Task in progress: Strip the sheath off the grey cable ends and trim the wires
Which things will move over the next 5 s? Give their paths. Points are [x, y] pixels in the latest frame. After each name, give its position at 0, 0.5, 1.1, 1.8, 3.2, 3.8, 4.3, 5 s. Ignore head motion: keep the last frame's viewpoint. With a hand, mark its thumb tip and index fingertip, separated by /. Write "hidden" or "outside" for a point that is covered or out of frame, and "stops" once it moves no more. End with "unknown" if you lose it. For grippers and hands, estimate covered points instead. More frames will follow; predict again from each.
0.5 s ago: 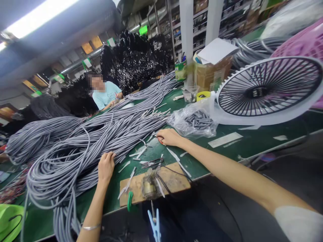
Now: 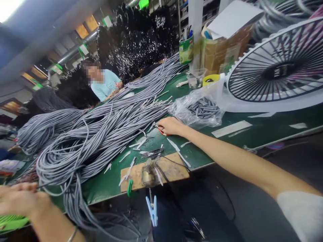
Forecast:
grey cable: hidden [120, 143] [142, 132] [140, 133] [141, 137] stops
thin dark metal pick: hidden [145, 132] [151, 118] [143, 135] hidden [149, 135] [148, 138] [149, 135]
right hand: [160, 127]/[159, 129] [141, 133]/[141, 136] [141, 118]/[145, 123] [142, 129]/[146, 137] [141, 141]/[144, 147] [144, 135]/[152, 142] [144, 137]/[150, 144] [145, 135]/[153, 143]

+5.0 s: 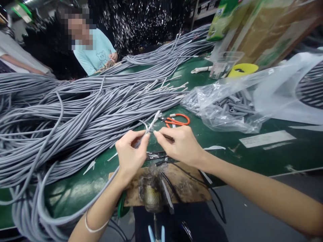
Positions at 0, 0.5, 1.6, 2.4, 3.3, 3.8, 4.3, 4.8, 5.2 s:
left hand: [149, 134]/[150, 134] [148, 135]/[150, 133] [146, 130]/[149, 136] [151, 132]/[152, 139] [155, 134]/[155, 143] [149, 127]/[150, 136] [151, 130]/[152, 139] [150, 132]/[149, 132] [149, 133]/[150, 131]

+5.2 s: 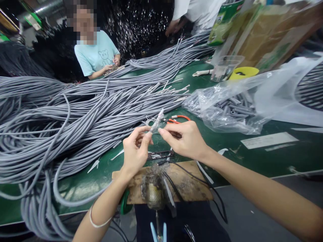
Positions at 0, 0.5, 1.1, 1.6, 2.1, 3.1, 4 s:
grey cable: [151, 131] [152, 135] [151, 131] [150, 132] [155, 133] [138, 125] [154, 133]
thin dark metal pick: [170, 132] [167, 138] [167, 135] [167, 135] [169, 136] [154, 135] [170, 133]
left hand: [152, 133]/[152, 130] [150, 135]/[154, 134] [150, 132]/[153, 140] [154, 132]/[152, 142] [158, 134]/[154, 145] [145, 127]/[145, 126] [157, 136]/[156, 131]
right hand: [160, 130]/[171, 143] [157, 139]/[167, 152] [159, 132]/[165, 144] [159, 133]/[165, 146] [159, 134]/[170, 148] [160, 122]/[159, 129] [155, 133]/[163, 145]

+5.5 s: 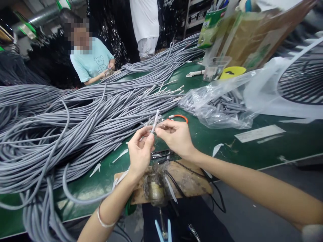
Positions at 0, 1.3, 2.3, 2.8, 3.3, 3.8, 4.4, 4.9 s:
grey cable: [152, 131] [143, 131] [137, 125] [145, 130] [155, 131] [149, 130] [149, 131] [138, 137]
thin dark metal pick: hidden [179, 136] [161, 147] [164, 141] [167, 136] [169, 131] [163, 134] [158, 136]
left hand: [157, 134]/[153, 130] [142, 128]/[144, 130] [139, 124]/[140, 132] [148, 130]/[148, 142] [155, 132]/[153, 143] [152, 131]/[152, 139] [151, 132]/[150, 127] [134, 124]/[132, 132]
right hand: [156, 129]/[156, 134] [153, 132]/[155, 133] [149, 151]/[150, 157] [157, 131]/[152, 134] [158, 129]/[156, 137] [159, 129]/[159, 138] [152, 132]/[157, 131] [157, 145]/[155, 151]

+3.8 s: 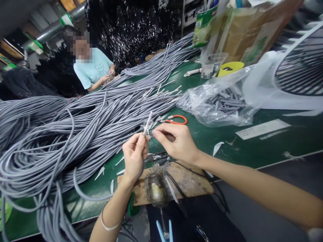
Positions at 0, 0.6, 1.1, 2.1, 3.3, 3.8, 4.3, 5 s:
grey cable: [145, 133] [145, 134] [136, 140] [143, 142] [132, 136] [137, 135] [141, 141] [127, 140]
thin dark metal pick: [164, 133] [158, 136] [155, 139] [152, 144] [152, 137] [156, 139] [166, 130] [161, 129]
left hand: [147, 134]/[149, 141] [147, 135]/[147, 130] [131, 128]/[130, 136] [128, 126]/[132, 131] [141, 134]/[137, 134] [137, 132]/[141, 136] [156, 141]/[154, 143] [138, 132]/[138, 137]
right hand: [153, 132]/[155, 140] [148, 135]/[154, 133] [154, 147]/[153, 153] [145, 145]/[144, 142] [157, 123]/[159, 131] [152, 137]/[149, 141] [155, 130]/[160, 135] [154, 130]/[154, 132]

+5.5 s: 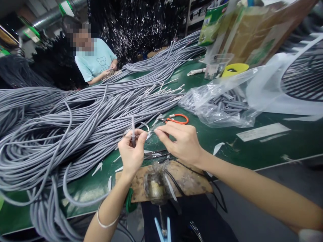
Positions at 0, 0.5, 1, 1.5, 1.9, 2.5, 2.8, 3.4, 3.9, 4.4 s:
grey cable: [133, 136] [133, 136] [134, 136] [138, 136] [139, 136] [148, 136] [152, 147] [148, 133] [142, 136] [157, 140]
thin dark metal pick: hidden hidden hidden hidden hidden hidden hidden [158, 139] [163, 128] [176, 124]
left hand: [145, 131]/[145, 137] [145, 131]/[146, 135] [145, 130]/[146, 137] [147, 130]/[148, 137] [148, 131]/[149, 135] [153, 137]/[153, 140] [159, 143]/[161, 143] [143, 126]/[152, 131] [136, 126]/[146, 126] [154, 131]/[161, 140]
right hand: [157, 130]/[155, 134] [156, 132]/[155, 135] [155, 134]/[154, 139] [154, 133]/[155, 139] [156, 132]/[156, 136] [157, 128]/[160, 133] [182, 101]/[182, 114] [150, 137]/[148, 130] [153, 128]/[152, 131] [164, 122]/[162, 124]

